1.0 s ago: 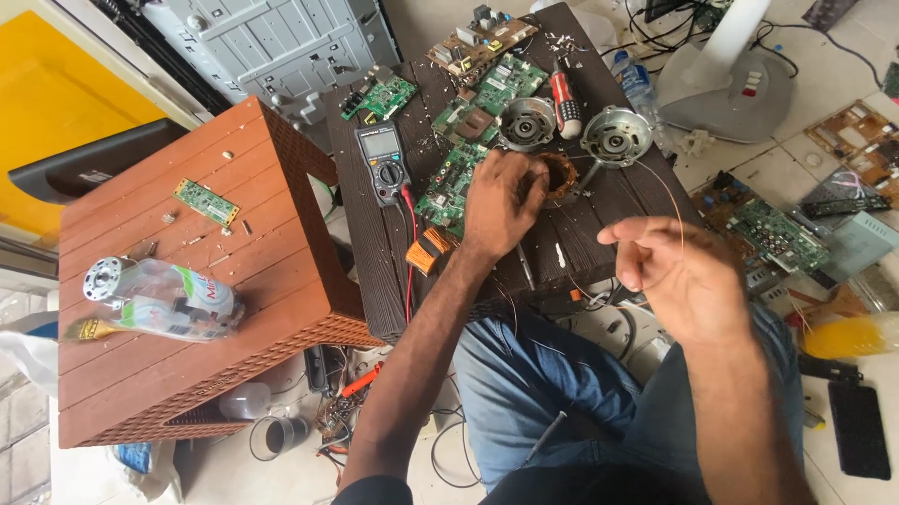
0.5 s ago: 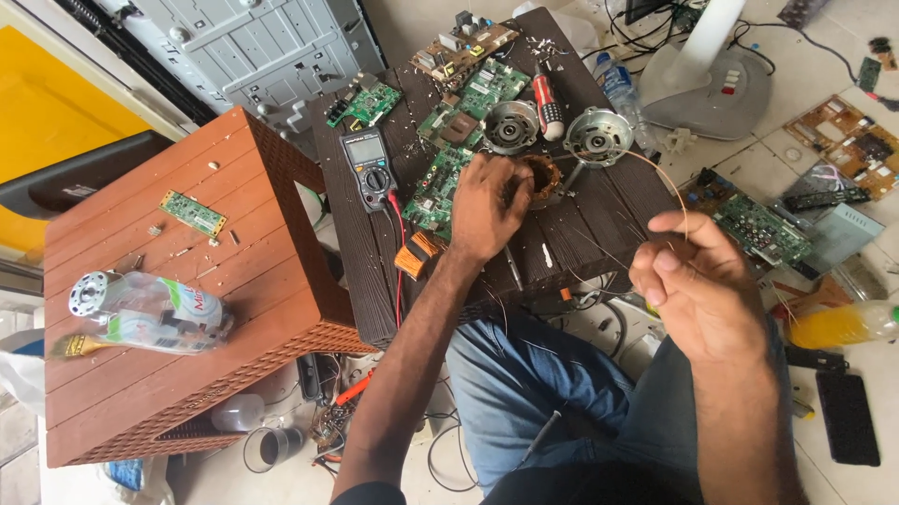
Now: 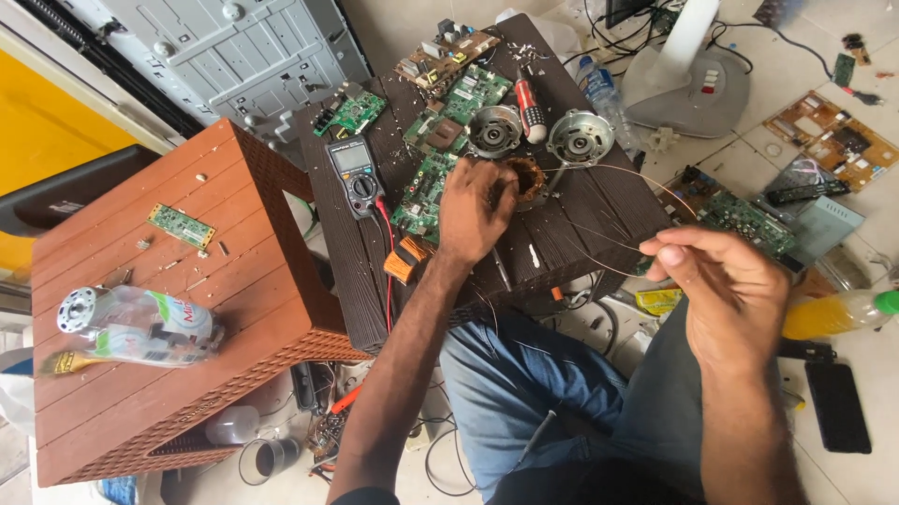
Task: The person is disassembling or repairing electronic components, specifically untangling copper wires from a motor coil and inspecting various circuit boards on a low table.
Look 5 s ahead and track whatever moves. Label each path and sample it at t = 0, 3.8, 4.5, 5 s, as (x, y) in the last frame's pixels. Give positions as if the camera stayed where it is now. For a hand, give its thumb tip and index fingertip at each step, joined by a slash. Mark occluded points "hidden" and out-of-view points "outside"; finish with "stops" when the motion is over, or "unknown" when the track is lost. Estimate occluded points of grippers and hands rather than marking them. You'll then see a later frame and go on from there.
thin copper wire strand: (683, 205) hidden hidden (776, 236)
left hand: (510, 189)/(509, 184) (517, 184)/(518, 175) (520, 198)/(519, 192) (510, 208)/(514, 187)

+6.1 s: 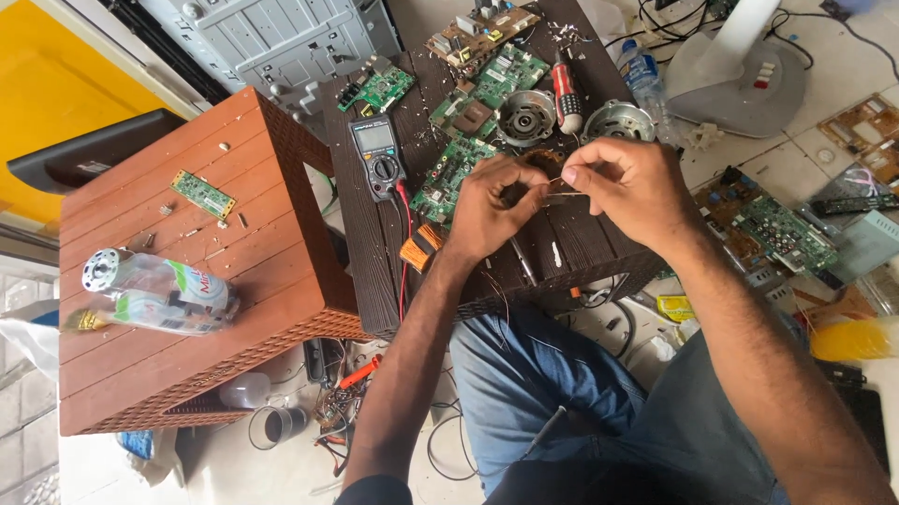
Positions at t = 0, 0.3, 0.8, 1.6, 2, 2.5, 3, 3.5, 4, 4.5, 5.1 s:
thin copper wire strand: (569, 194) (567, 201) (560, 194) (551, 183) hidden hidden hidden hidden hidden (543, 115) (541, 118)
left hand: (549, 191)/(546, 186) (539, 189)/(539, 188) (532, 182)/(535, 178) (534, 183)/(537, 179) (540, 179)/(539, 140) (546, 178)/(540, 151) (544, 177)/(540, 157) (541, 174)/(537, 155) (543, 178)/(539, 155) (537, 169)/(537, 150) (533, 165)/(534, 186)
right hand: (574, 180)/(571, 173) (582, 159)/(580, 157) (563, 156)/(565, 159) (550, 169)/(559, 173) (544, 186)/(550, 183) (541, 188)/(546, 187) (539, 187)/(545, 186) stops

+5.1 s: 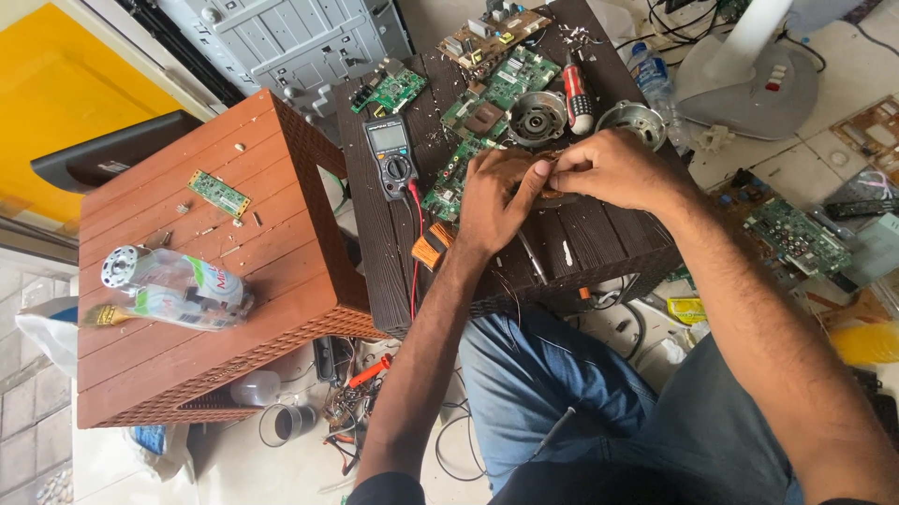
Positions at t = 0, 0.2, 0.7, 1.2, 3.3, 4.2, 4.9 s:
thin copper wire strand: (553, 118) (559, 133) (591, 140) (549, 203) (823, 300) (570, 269) (570, 277)
left hand: (546, 164)/(546, 186) (543, 163)/(543, 189) (541, 162)/(540, 191) (539, 159)/(541, 189) (550, 170)/(548, 162) (536, 156)/(552, 163) (545, 175)/(554, 151)
right hand: (554, 184)/(552, 180) (551, 183)/(553, 182) (562, 211)/(555, 205) (548, 215)/(547, 219) (868, 389)/(886, 424) (562, 179)/(568, 176) (549, 177)/(560, 165)

